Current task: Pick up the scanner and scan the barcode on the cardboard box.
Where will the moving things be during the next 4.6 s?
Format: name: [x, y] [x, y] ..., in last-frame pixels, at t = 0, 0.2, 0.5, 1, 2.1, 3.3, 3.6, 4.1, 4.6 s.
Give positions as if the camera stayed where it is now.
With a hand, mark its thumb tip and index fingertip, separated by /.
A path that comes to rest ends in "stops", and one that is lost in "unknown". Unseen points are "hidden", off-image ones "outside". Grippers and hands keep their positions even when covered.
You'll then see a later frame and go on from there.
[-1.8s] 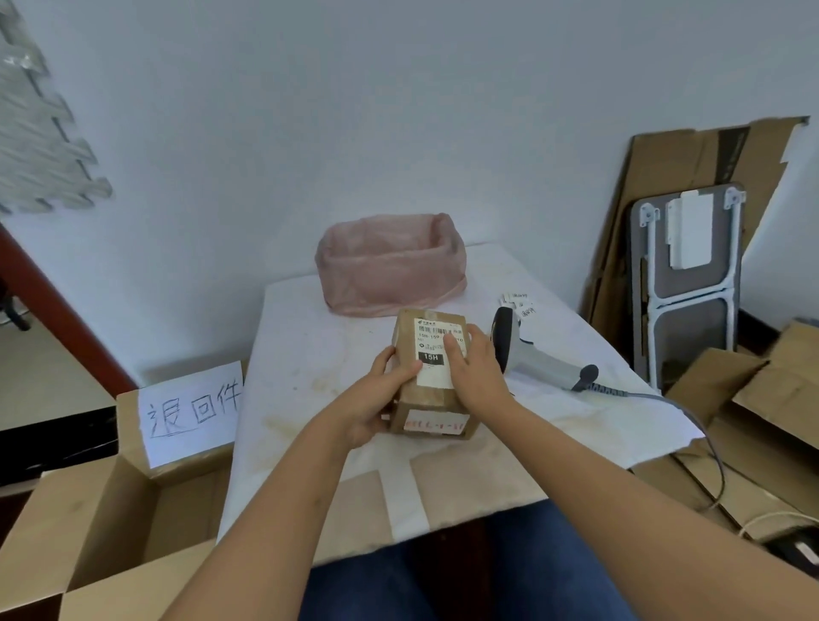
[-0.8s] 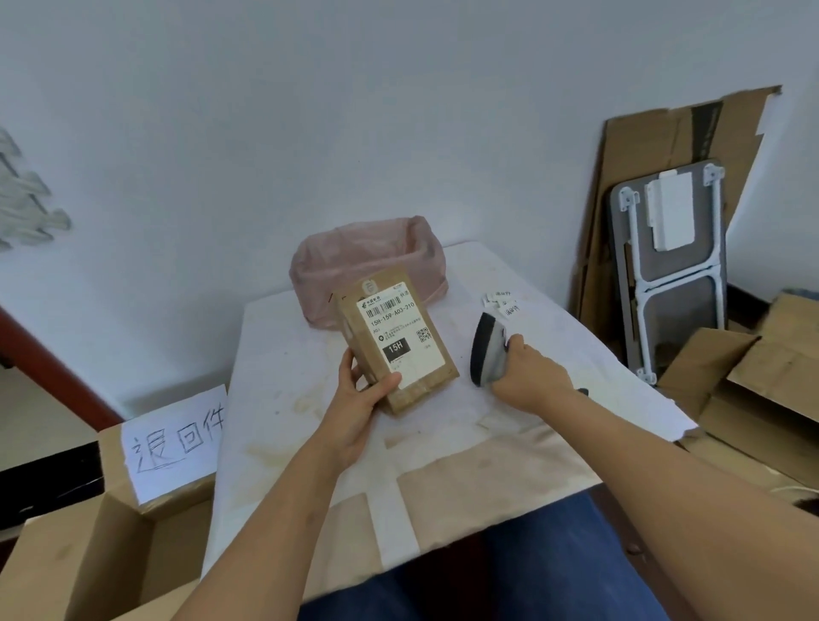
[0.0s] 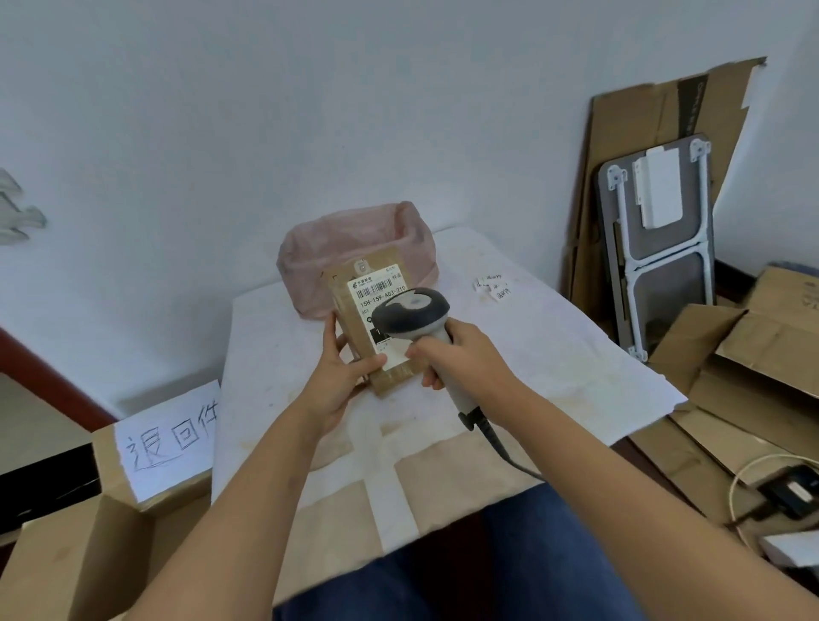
small cardboard box with shipping label: [375, 320] [374, 319] [375, 318] [374, 318] [372, 318] [382, 319] [382, 318] [383, 323] [387, 373]
grey and black barcode scanner: [431, 339] [444, 350] [445, 353] [438, 355] [439, 354] [483, 330] [490, 346] [491, 347] [499, 357]
left hand: [386, 360]/[339, 309] [385, 361]/[336, 310] [386, 361]/[338, 310] [384, 360]/[339, 311] [385, 361]/[341, 312] [387, 360]/[341, 310] [385, 360]/[340, 310] [386, 363]/[340, 316] [381, 381]/[354, 364]
right hand: [413, 348]/[415, 350] [421, 347]/[430, 359] [423, 359]/[433, 367] [417, 366]/[424, 372] [417, 362]/[429, 373] [475, 345]/[479, 319] [490, 360]/[488, 333] [457, 374]/[486, 316] [440, 329]/[452, 297]

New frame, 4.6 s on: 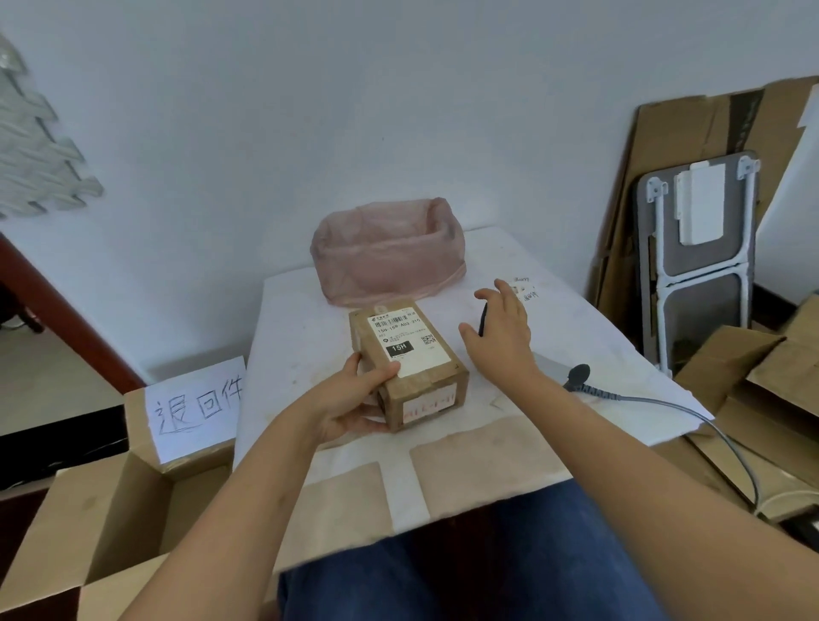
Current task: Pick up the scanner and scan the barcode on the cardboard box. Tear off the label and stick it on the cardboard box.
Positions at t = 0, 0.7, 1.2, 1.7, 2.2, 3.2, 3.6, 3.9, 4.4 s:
small white handwritten label: [530, 294] [530, 294] [530, 294] [529, 293] [534, 290] [403, 317] [389, 323] [396, 318] [403, 322]
left hand: [403, 369]/[377, 351] [396, 359]/[367, 345] [402, 278]/[386, 268] [438, 265]/[424, 255] [455, 266]/[443, 257] [387, 316]/[394, 319] [374, 323]/[381, 322] [373, 318]/[368, 305] [399, 324]/[405, 315]
right hand: [465, 324]/[479, 294] [453, 335]/[459, 309] [539, 303]/[536, 291] [526, 298]/[541, 296] [550, 296]/[546, 296] [412, 327]/[411, 317] [409, 331]/[401, 339] [417, 328]/[413, 338] [423, 327]/[409, 329]

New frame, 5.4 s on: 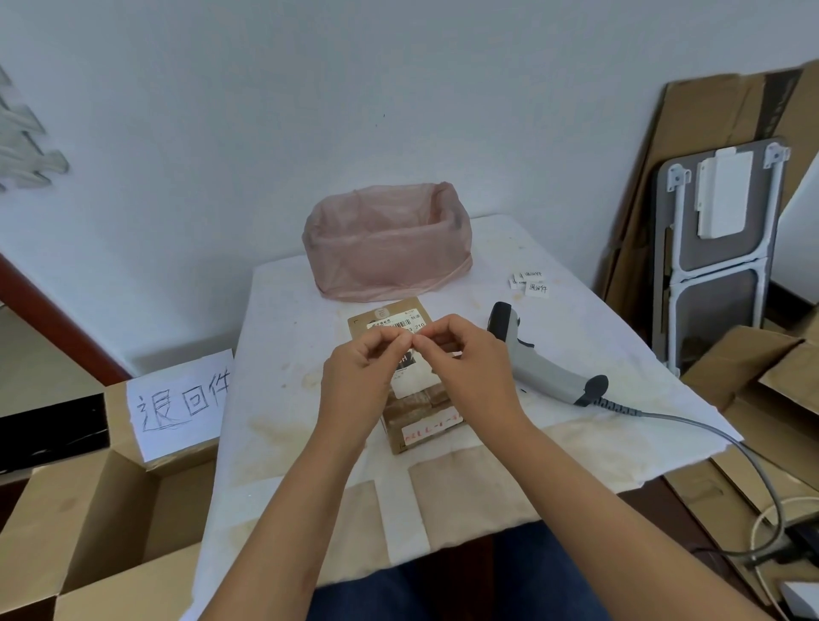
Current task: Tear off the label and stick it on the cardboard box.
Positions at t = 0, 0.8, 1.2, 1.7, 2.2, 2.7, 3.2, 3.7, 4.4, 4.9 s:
left hand: [404, 333]/[415, 335] [404, 335]/[411, 341] [382, 328]/[391, 334] [395, 328]/[401, 319] [420, 336]/[429, 335] [418, 337]/[424, 339] [410, 334]/[422, 335] [413, 340]/[428, 340] [416, 337]/[414, 335] [419, 335]/[429, 337]
right hand: [415, 332]/[417, 336] [421, 339]/[416, 336] [423, 341]/[414, 345] [425, 336]/[430, 352] [428, 338]/[417, 343] [423, 343]/[413, 341] [427, 340]/[417, 340] stops

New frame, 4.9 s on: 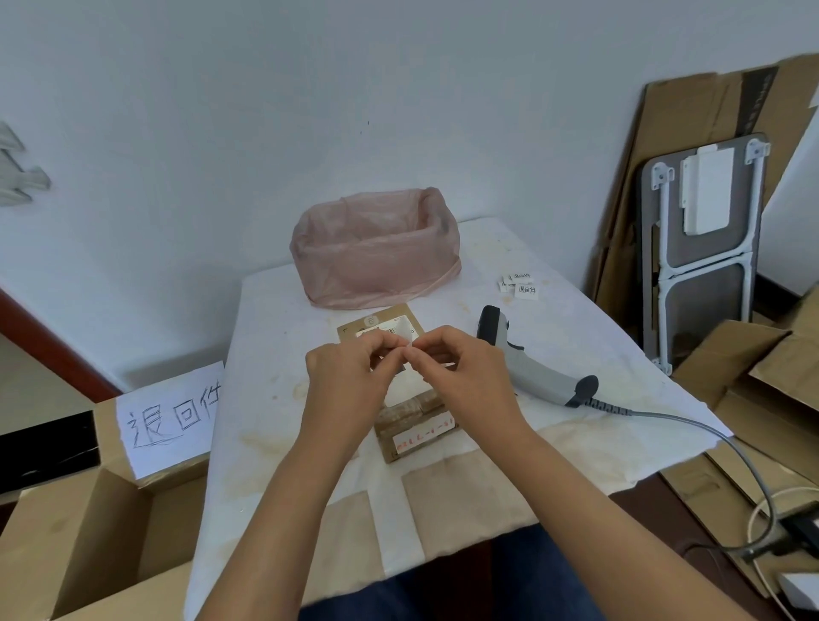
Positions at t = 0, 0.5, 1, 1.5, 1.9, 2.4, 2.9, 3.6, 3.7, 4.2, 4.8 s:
small white handwritten label: [402, 338] [408, 338] [406, 336] [405, 336] [406, 339] [406, 343] [414, 342] [447, 294] [448, 285] [445, 279] [418, 299]
white label backing paper: hidden hidden hidden hidden hidden [389, 341] [381, 335] [383, 230] [381, 220] hidden hidden
left hand: [406, 342]/[416, 345] [411, 337]/[415, 344] [412, 341]/[414, 352] [395, 333]/[401, 338] [386, 337]/[397, 337] [375, 338]/[389, 336] [356, 331]/[368, 339] [375, 229]/[376, 224] [373, 215]/[376, 215] [359, 224]/[364, 212] [410, 318]/[406, 305]
right hand: [409, 347]/[409, 350] [416, 343]/[411, 351] [418, 345]/[413, 349] [417, 340]/[410, 345] [422, 343]/[414, 347] [425, 346]/[417, 351] [432, 347]/[423, 354] [458, 294]/[451, 298] [460, 284]/[452, 289] [455, 278]/[450, 282] [429, 303]/[423, 303]

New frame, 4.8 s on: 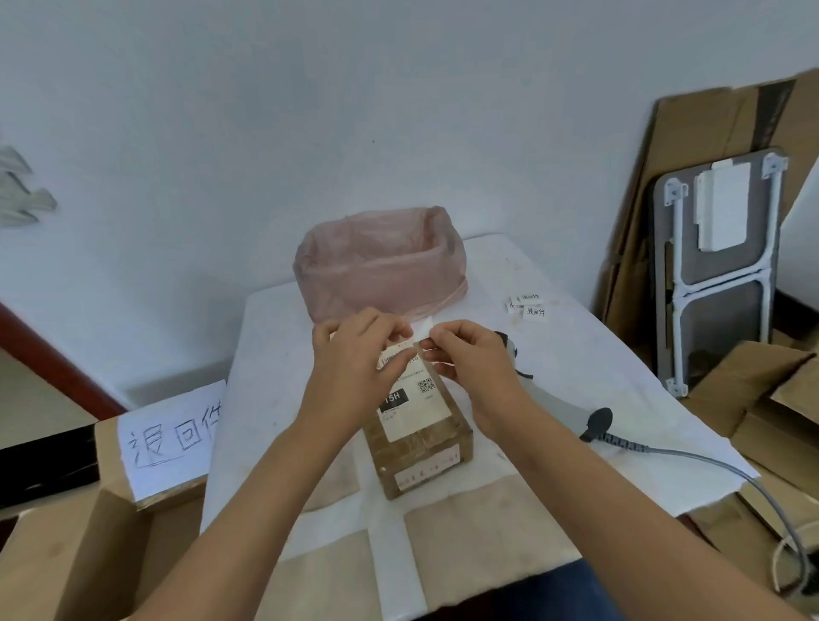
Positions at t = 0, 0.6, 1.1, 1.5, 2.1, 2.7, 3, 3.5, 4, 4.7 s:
small white handwritten label: [421, 329] [405, 354] [395, 362] [386, 361] [400, 377] [408, 379] stops
left hand: [413, 349]/[409, 335] [397, 358]/[393, 361] [380, 365]/[381, 362] [374, 365]/[371, 361] [392, 376]/[386, 372] [391, 370]/[386, 365] [394, 371]/[389, 367] [398, 384]/[408, 372] [396, 367]/[404, 359] [396, 361]/[388, 369]
right hand: [433, 333]/[426, 334] [420, 343]/[408, 356] [408, 359]/[416, 349] [408, 356]/[396, 360] [413, 369]/[404, 369] [413, 375]/[405, 366] stops

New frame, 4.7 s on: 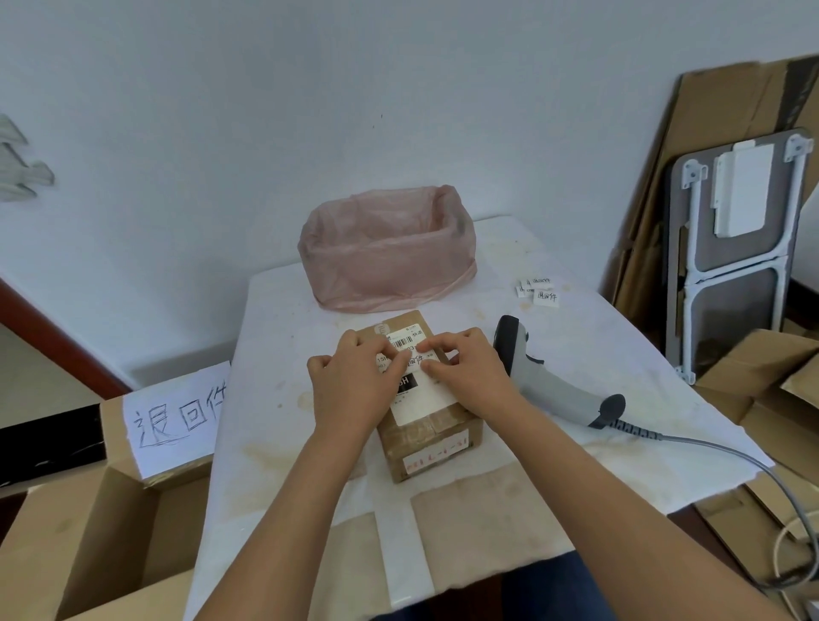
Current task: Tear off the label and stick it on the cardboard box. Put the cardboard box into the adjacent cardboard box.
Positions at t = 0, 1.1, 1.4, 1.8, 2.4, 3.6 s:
small cardboard box with shipping label: [416, 397] [416, 397] [416, 397] [414, 396] [258, 360] [218, 506]
small white handwritten label: [417, 360] [412, 362] [411, 362] [414, 359] [292, 349] [222, 485]
left hand: [405, 343]/[396, 350] [396, 363]/[393, 358] [395, 363]/[392, 358] [385, 370]/[369, 339] [281, 400]/[196, 344] [197, 514]/[191, 510]
right hand: [421, 356]/[416, 342] [439, 348]/[415, 343] [409, 360]/[425, 335] [447, 347]/[451, 340] [369, 342]/[366, 341] [186, 419]/[175, 407]

